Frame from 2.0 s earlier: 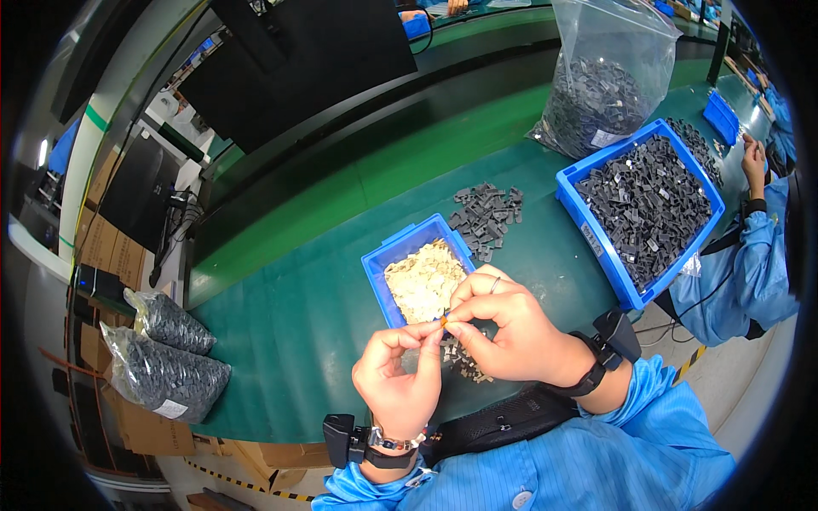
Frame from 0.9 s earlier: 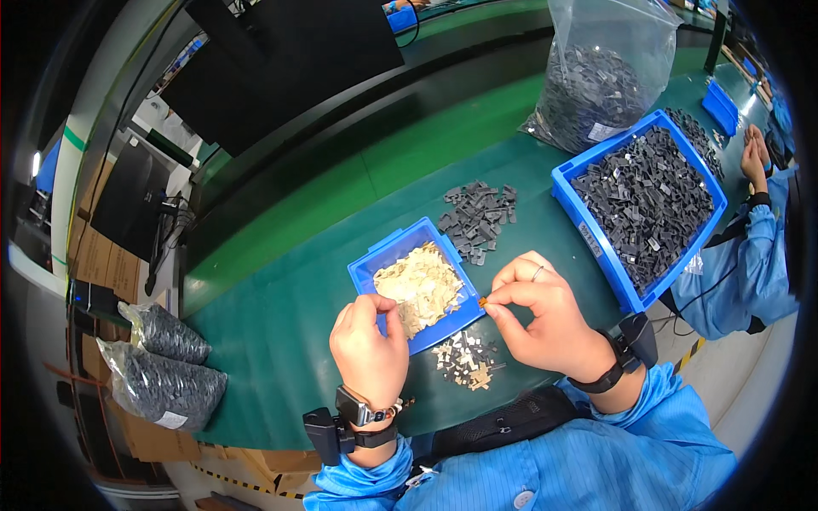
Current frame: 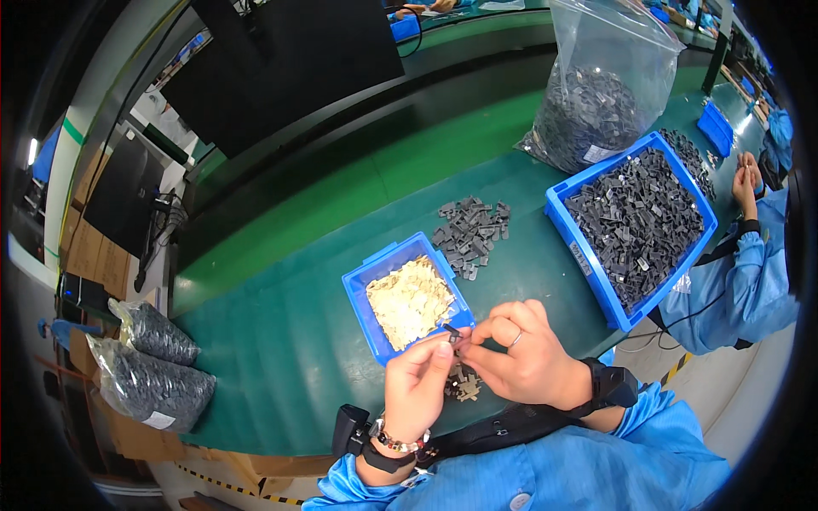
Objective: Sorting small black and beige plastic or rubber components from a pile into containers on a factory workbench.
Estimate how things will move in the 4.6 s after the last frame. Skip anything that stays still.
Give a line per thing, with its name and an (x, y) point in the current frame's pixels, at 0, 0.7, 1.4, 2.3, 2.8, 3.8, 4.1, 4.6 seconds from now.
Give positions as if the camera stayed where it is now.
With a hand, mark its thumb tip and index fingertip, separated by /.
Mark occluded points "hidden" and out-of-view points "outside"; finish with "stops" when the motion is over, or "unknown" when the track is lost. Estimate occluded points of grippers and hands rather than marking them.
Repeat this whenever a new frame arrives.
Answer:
small blue bin of beige pieces: (408, 299) (408, 299) (381, 298) (398, 295) stops
small black adhesive component: (454, 332) (498, 251) (496, 255) (521, 319) (479, 317) (485, 357) (481, 357) (478, 363)
left hand: (448, 346)/(462, 336) (365, 331)/(349, 305) (355, 331)/(320, 279) (471, 365)/(473, 349) (476, 365)/(476, 344) (449, 371)/(461, 369) stops
right hand: (475, 364)/(470, 351) (505, 284)/(501, 259) (497, 267)/(494, 236) (479, 373)/(517, 321) (476, 372)/(484, 317) (487, 369)/(480, 364) stops

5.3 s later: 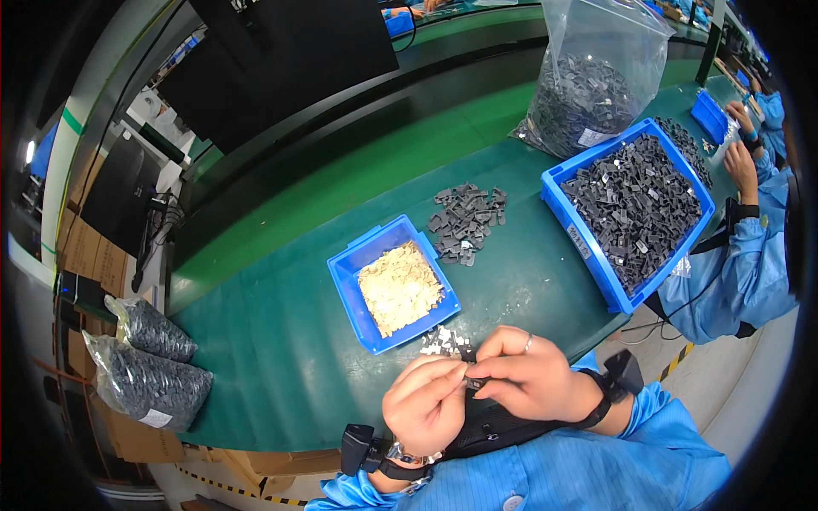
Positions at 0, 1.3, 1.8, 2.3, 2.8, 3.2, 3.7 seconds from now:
left hand: (462, 373)/(464, 366) (450, 337)/(420, 295) (455, 337)/(423, 293) (401, 309)/(405, 267) (376, 282)/(390, 274) (362, 274)/(372, 264) (384, 312)/(404, 274)
right hand: (474, 395)/(469, 373) (541, 326)/(536, 315) stops

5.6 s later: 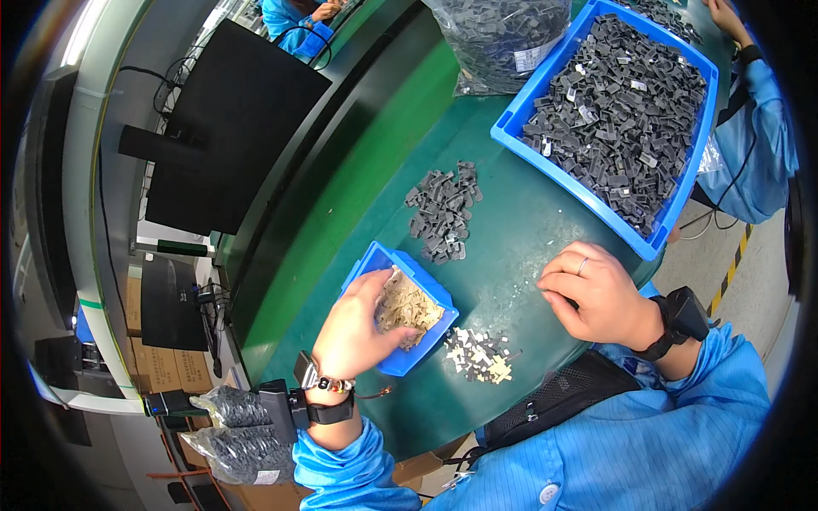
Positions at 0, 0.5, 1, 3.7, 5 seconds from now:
handful of beige pieces: hidden hidden hidden (409, 300) (368, 299)
left hand: (408, 333)/(387, 273) (416, 315)/(414, 284) (401, 306)/(408, 292) (425, 315)/(400, 271) (364, 303)/(368, 294)

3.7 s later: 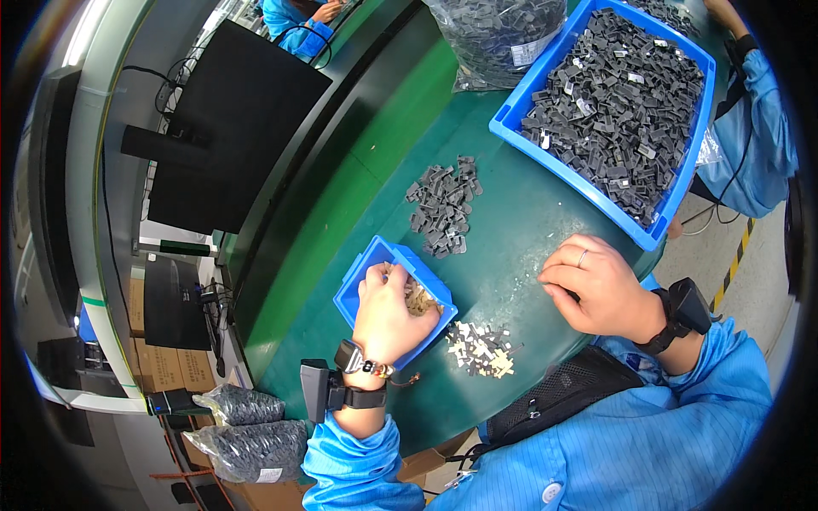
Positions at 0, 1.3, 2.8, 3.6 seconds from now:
handful of beige pieces: (412, 294) (371, 293) hidden hidden
left hand: (427, 309)/(403, 265) (366, 297)/(371, 287) (325, 274)/(392, 270) (368, 282)/(388, 274)

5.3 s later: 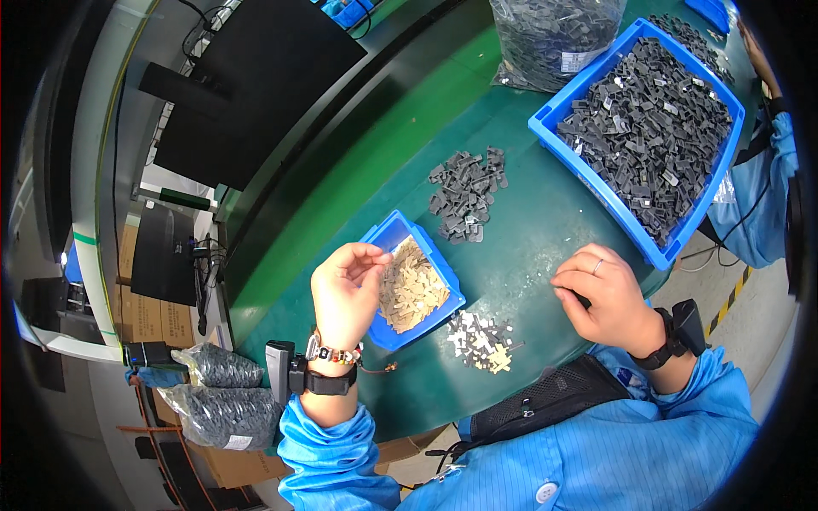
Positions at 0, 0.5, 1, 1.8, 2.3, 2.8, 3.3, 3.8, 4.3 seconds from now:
left hand: (379, 266)/(379, 257) (346, 245)/(372, 261) (342, 269)/(374, 272) (404, 292)/(417, 260) (406, 302)/(426, 281) (403, 288)/(416, 269) (408, 304)/(411, 286) (437, 291)/(425, 283) (351, 306)/(343, 308)

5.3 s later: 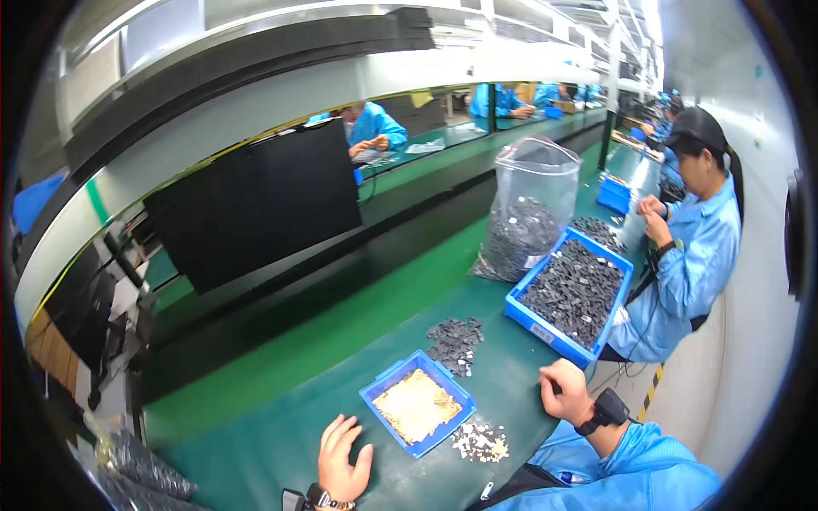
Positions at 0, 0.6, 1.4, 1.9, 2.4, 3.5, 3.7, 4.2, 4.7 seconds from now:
left hand: (372, 452)/(358, 430) (356, 446)/(330, 420) (334, 437)/(299, 422) (335, 429)/(303, 417) (356, 408)/(325, 375) (427, 417)/(416, 405) (412, 413)/(409, 411) (415, 414)/(414, 410) (421, 416)/(418, 414)
right hand: (542, 381)/(540, 375) (489, 377)/(484, 352) (467, 384)/(457, 357) (470, 380)/(463, 366) (496, 393)/(492, 389) (429, 399)/(422, 395) (420, 404)/(416, 404) (425, 410)/(417, 408) (441, 392)/(440, 390)

